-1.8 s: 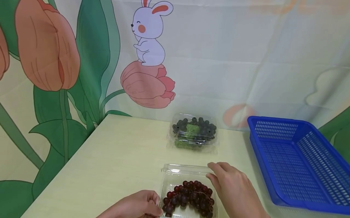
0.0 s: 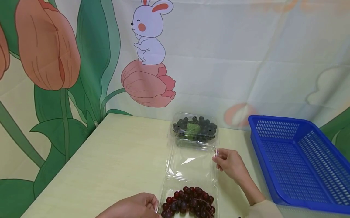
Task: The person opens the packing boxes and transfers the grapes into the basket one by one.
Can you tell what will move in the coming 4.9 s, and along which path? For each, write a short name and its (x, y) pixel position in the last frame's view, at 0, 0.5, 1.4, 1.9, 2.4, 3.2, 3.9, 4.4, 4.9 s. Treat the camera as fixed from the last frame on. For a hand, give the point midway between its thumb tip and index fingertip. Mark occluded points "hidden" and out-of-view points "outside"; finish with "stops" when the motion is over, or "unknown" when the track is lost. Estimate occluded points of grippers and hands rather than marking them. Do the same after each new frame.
left hand: (156, 202) (156, 203) (156, 204) (156, 204) (156, 204) (156, 205) (156, 205) (158, 195) (159, 182)
right hand: (206, 149) (205, 152) (204, 157) (204, 158) (203, 159) stops

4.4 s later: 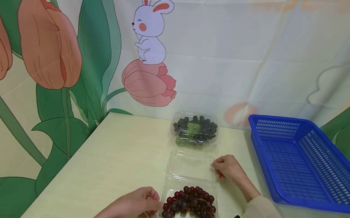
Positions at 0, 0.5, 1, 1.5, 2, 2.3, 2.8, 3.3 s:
left hand: (158, 193) (159, 181) (162, 180) stops

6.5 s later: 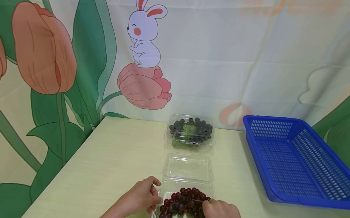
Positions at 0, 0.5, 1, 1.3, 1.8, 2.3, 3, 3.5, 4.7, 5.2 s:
bunch of red grapes: (186, 202) (186, 202) (187, 201) (187, 201) (187, 200) (187, 201) (188, 201) (190, 198) (191, 193) (194, 190)

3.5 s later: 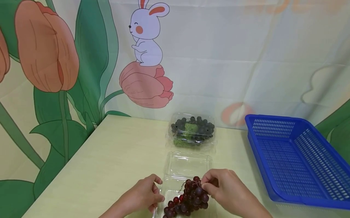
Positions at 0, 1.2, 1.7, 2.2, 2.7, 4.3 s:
bunch of red grapes: (191, 197) (192, 191) (195, 188) (204, 179) (213, 177) (252, 158)
right hand: (195, 178) (193, 170) (195, 166) (204, 159) (214, 154) (255, 135)

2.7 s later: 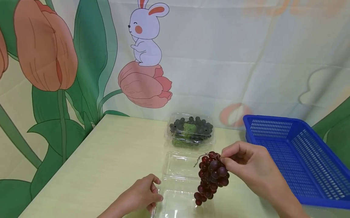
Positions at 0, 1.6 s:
bunch of red grapes: (211, 176) (249, 158)
right hand: (212, 153) (252, 135)

